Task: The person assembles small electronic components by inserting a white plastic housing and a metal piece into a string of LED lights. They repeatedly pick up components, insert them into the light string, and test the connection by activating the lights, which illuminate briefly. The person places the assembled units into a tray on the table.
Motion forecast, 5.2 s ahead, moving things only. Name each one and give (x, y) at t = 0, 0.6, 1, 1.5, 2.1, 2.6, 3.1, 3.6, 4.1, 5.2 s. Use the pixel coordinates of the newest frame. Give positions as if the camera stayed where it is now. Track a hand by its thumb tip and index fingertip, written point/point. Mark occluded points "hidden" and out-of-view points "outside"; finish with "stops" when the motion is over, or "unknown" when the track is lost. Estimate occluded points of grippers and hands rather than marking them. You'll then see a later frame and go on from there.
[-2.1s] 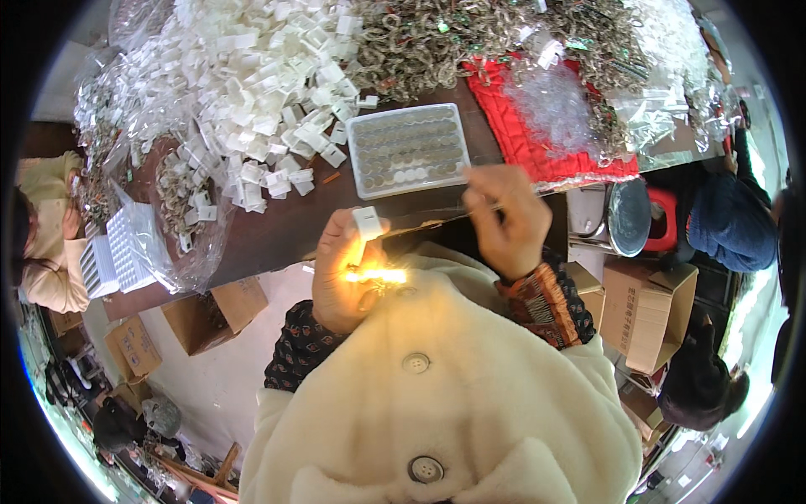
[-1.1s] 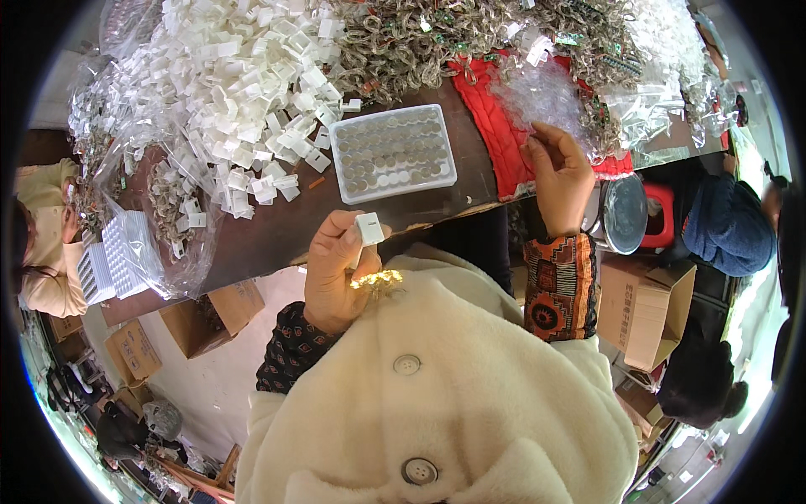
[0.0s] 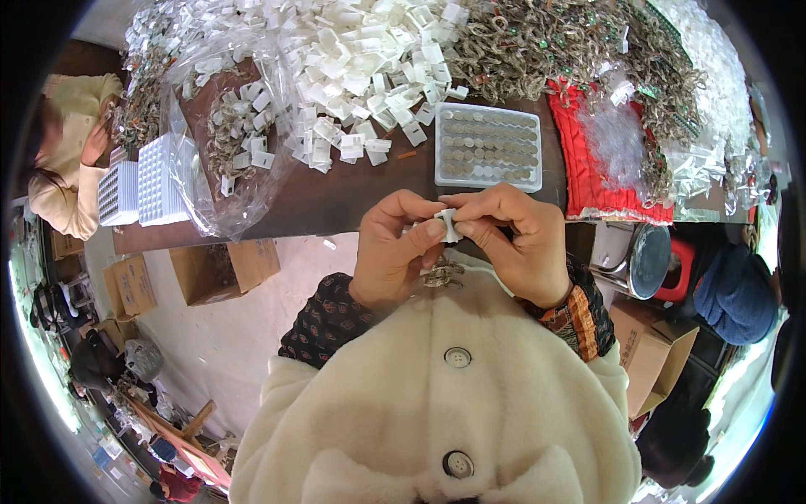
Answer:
LED light string with white battery case: (446, 227) (347, 221) (325, 206) (345, 225) (416, 227) (418, 224) (429, 223) (410, 226) (408, 223) (398, 232)
white hinged plastic housing: hidden hidden (350, 169) (395, 189) (451, 216) (452, 214) (477, 203) (454, 199) (446, 191) (431, 203)
coiled LED wire string: hidden hidden hidden hidden hidden (610, 90) (511, 211) (484, 225) (481, 213) (487, 238)
left hand: (432, 224)/(432, 211) (340, 195)/(349, 194) (339, 179)/(350, 173) (375, 210)/(375, 183) (435, 229)/(445, 220) (438, 227)/(445, 213) (465, 226)/(471, 196) (451, 224)/(453, 193) (443, 216)/(447, 189) (441, 232)/(425, 208)
right hand: (463, 220)/(459, 213) (382, 156)/(375, 134) (380, 169)/(373, 151) (409, 187)/(401, 173) (599, 100)/(601, 89) (610, 97)/(609, 86) (518, 206)/(517, 194) (486, 221)/(490, 201) (482, 213)/(480, 196) (467, 231)/(455, 214)

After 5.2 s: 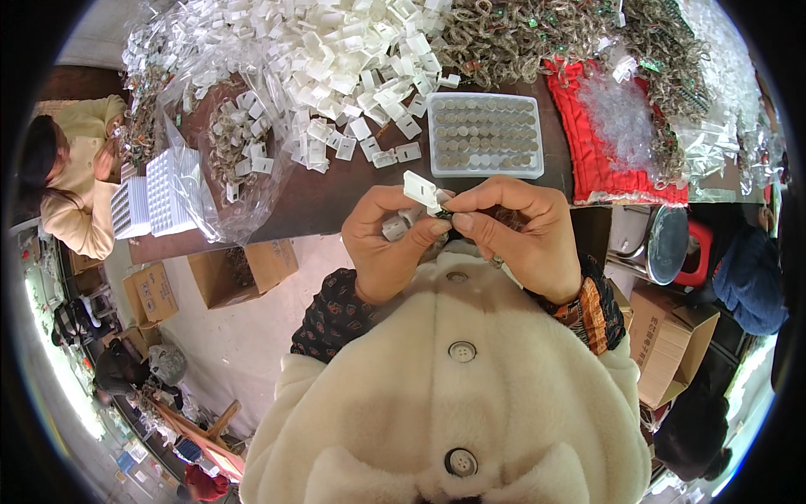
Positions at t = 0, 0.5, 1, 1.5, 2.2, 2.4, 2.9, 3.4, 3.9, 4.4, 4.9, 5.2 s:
LED light string with white battery case: (394, 228) (387, 226) (379, 230) (378, 233) (375, 228) (382, 228) (398, 223) (409, 220) (408, 221) (412, 221) (410, 218) (400, 215)
white hinged plastic housing: (426, 197) (413, 178) (402, 181) (400, 182) (402, 184) (412, 183) (436, 188) (452, 185) (452, 186) (455, 184) (454, 188) (439, 183)
coiled LED wire string: (485, 229) (475, 227) (469, 217) (472, 214) (461, 221) (457, 234) (468, 237) (471, 240) (470, 243) (470, 245) (476, 241) (449, 251)
left hand: (438, 225)/(420, 202) (418, 209)/(405, 194) (414, 209)/(393, 197) (407, 207)/(385, 199) (395, 205)/(394, 200) (406, 205)/(406, 199) (427, 207)/(425, 197) (440, 210)/(441, 193) (442, 210)/(441, 193) (447, 211)/(446, 195) (440, 205)/(439, 195) (429, 206)/(426, 198)
right hand: (463, 223)/(449, 207) (445, 220)/(439, 197) (441, 222)/(444, 190) (441, 217)/(447, 183) (431, 224)/(430, 200) (448, 224)/(437, 203) (525, 166)/(523, 154) (479, 203)/(477, 187) (482, 203)/(470, 191) (487, 216)/(471, 200) (501, 177)/(502, 164) (461, 204)/(459, 190)

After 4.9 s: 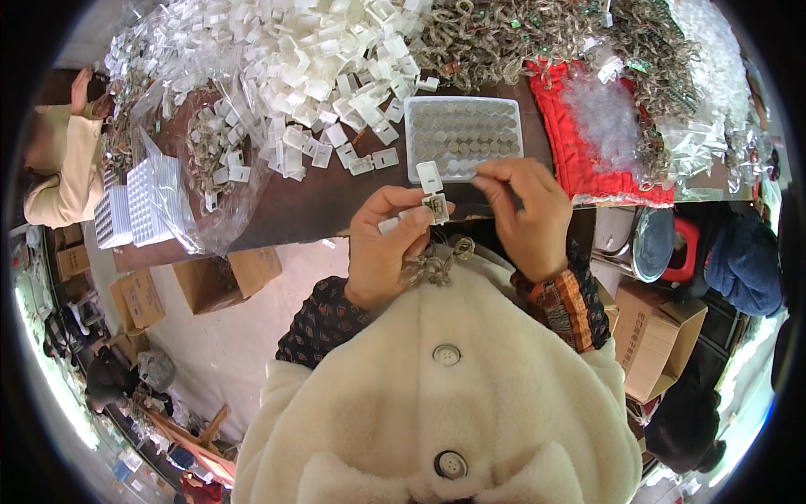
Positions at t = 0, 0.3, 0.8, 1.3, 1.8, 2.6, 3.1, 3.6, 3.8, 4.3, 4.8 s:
LED light string with white battery case: (389, 226) (379, 223) (366, 221) (384, 224) (381, 224) (415, 273) (415, 273) (386, 227) (385, 232) (375, 235) (371, 237)
white hinged plastic housing: (433, 194) (418, 190) (405, 188) (431, 211) (417, 211) (430, 206) (430, 205) (429, 202) (427, 201) (421, 203) (414, 200)
coiled LED wire string: (456, 248) (429, 259) (414, 267) (442, 271) (434, 274) (456, 249) (446, 254) (458, 256) (439, 259) (439, 266) (427, 250)
left hand: (419, 212)/(419, 201) (408, 213)/(405, 205) (392, 205)/(395, 204) (406, 215)/(411, 211) (399, 204)/(411, 196) (410, 198)/(418, 212) (410, 197)/(424, 205) (418, 205)/(421, 191) (420, 208)/(419, 190) (407, 219)/(406, 199) (404, 219)/(396, 197)
right hand: (482, 183)/(483, 170) (440, 211)/(438, 198) (433, 227)/(432, 191) (442, 206)/(443, 190) (435, 222)/(427, 213) (457, 218)/(439, 198) (445, 217)/(442, 196) (458, 217)/(455, 185) (449, 227)/(450, 207) (442, 231)/(469, 205) (430, 239)/(450, 199)

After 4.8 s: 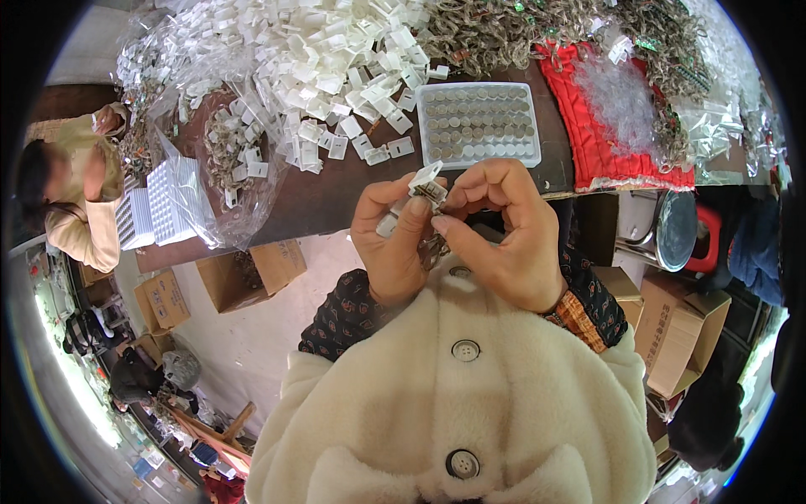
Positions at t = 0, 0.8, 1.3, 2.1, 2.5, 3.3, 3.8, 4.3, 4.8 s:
LED light string with white battery case: (387, 224) (388, 230) (382, 232) (378, 235) (380, 222) (398, 215) (395, 216) (403, 214) (408, 221)
white hinged plastic housing: (428, 185) (433, 193) (421, 192) (421, 199) (419, 189) (433, 202) (432, 199) (444, 202) (459, 208)
coiled LED wire string: (443, 236) (483, 212) (465, 218) (473, 221) (451, 233) (447, 259) (453, 245) (449, 256) (463, 248)
left hand: (419, 205)/(410, 184) (418, 215)/(411, 191) (413, 217)/(403, 195) (409, 224)/(397, 201) (402, 205)/(409, 189) (410, 191)/(433, 188) (403, 196)/(434, 187) (426, 200)/(440, 192) (437, 205)/(446, 203)
right hand: (445, 224)/(464, 183) (458, 215)/(465, 171) (442, 221)/(445, 176) (446, 222)/(447, 175) (430, 224)/(434, 169) (452, 211)/(443, 201) (480, 221)/(458, 190) (588, 130)/(590, 119) (476, 203)/(470, 191)

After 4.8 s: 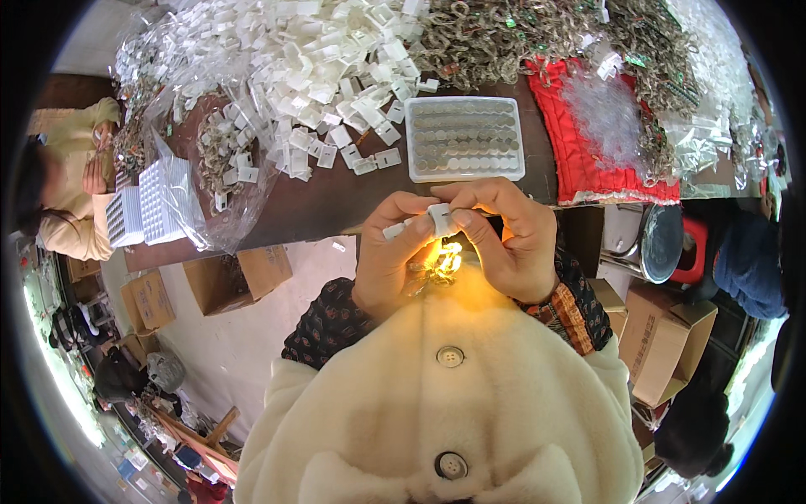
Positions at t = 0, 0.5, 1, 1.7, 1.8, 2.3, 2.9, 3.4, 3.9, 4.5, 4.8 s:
coiled LED wire string: (446, 258) (424, 263) hidden hidden hidden hidden hidden hidden hidden hidden hidden
white hinged plastic housing: (377, 161) (377, 161) (377, 161) (439, 218) (437, 207) (421, 197) (418, 180) (407, 194) (397, 180) stops
coiled LED wire string: hidden hidden hidden hidden hidden (476, 57) (491, 158) (470, 221) (463, 227) (468, 207) (452, 211)
left hand: (421, 216)/(430, 214) (412, 216)/(412, 206) (277, 142)/(247, 116) (430, 228)/(423, 211) (425, 216)/(427, 203) (405, 205)/(412, 191) (408, 201)/(407, 184) (415, 223)/(399, 198) (404, 217)/(385, 202) (402, 216)/(384, 200) (385, 205)/(378, 194)
right hand: (459, 214)/(454, 203) (452, 217)/(443, 201) (440, 221)/(432, 200) (447, 209)/(438, 190) (465, 175)/(451, 157) (471, 56)/(468, 47) (494, 161)/(486, 144) (443, 218)/(436, 201) (432, 221)/(423, 199) (431, 210)/(443, 196) (419, 219)/(441, 208)

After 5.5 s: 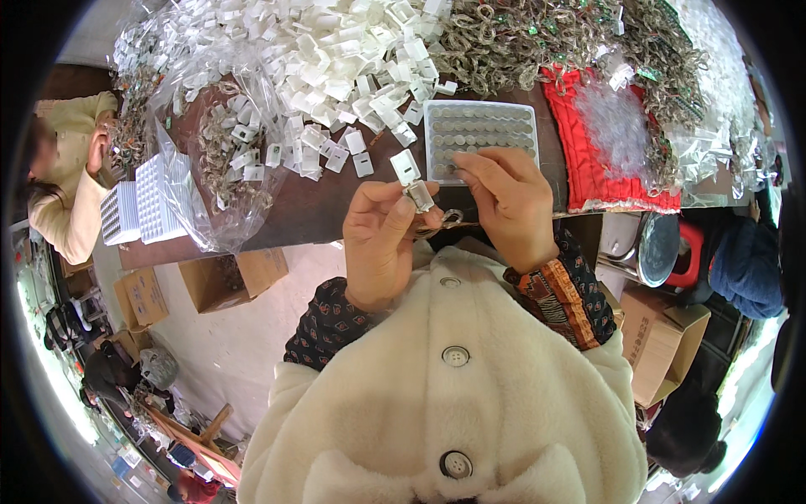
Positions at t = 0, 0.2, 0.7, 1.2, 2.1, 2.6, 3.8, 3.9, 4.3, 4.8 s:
white hinged plastic housing: (413, 183) (416, 181) (417, 178) (415, 176) (415, 179) (418, 180) (420, 181) (416, 180) (430, 192) (413, 179)
coiled LED wire string: (443, 222) (446, 225) (442, 223) (440, 221) (441, 225) (444, 227) (430, 233) (428, 233) (441, 241) (421, 230)
left hand: (400, 204)/(399, 188) (402, 203)/(403, 188) (400, 197)/(404, 182) (399, 197)/(401, 181) (399, 199)/(402, 184) (402, 197)/(404, 182) (405, 198)/(407, 186) (404, 198)/(405, 186) (413, 208)/(417, 197) (403, 197)/(404, 184)
right hand: (473, 175)/(463, 157) (469, 173)/(457, 158) (471, 177)/(453, 163) (455, 173)/(443, 159) (465, 183)/(460, 164) (464, 181)/(459, 166) (436, 219)/(432, 194) (433, 220)/(430, 194) (445, 210)/(441, 194) (432, 220)/(426, 191)

